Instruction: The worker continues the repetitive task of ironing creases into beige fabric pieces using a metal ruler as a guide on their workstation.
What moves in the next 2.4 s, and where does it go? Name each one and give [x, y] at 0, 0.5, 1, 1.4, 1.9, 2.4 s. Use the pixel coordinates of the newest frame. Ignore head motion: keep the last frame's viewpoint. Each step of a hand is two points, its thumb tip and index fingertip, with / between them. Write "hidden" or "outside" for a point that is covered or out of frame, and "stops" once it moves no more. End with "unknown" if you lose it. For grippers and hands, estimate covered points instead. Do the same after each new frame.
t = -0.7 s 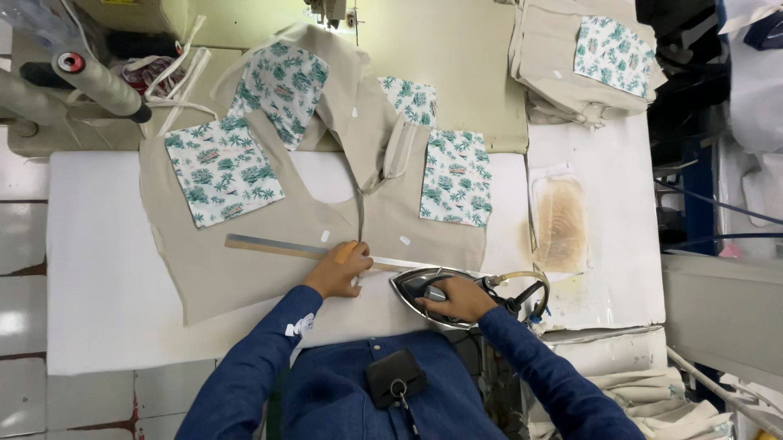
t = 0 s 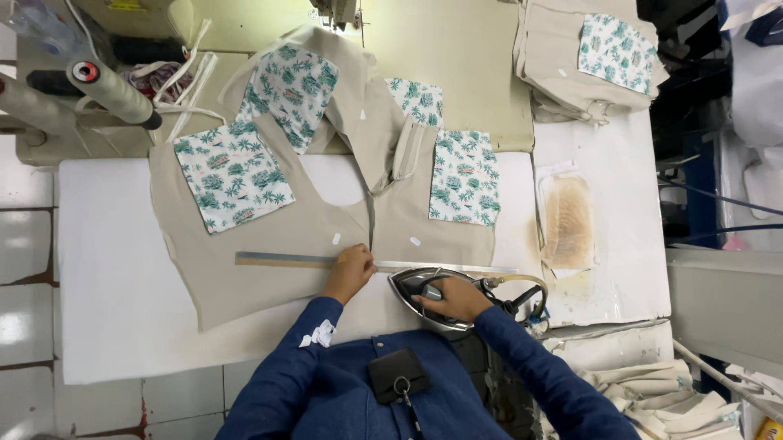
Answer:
steam iron: [440, 297] [406, 288] [380, 289] [353, 295] [341, 298] [328, 303]
long metal ruler: [377, 264] [377, 267] [373, 265] [374, 266] [346, 269] [286, 289]
left hand: [375, 269]/[370, 271] [351, 276]/[343, 267] [322, 283]/[317, 284] [293, 291]/[288, 291] [255, 294]/[254, 290] [255, 312]/[247, 304]
right hand: [413, 302]/[425, 299] [375, 298]/[392, 292] [351, 308]/[369, 299] [321, 315]/[343, 305] [310, 312]/[332, 303] [302, 323]/[323, 313]

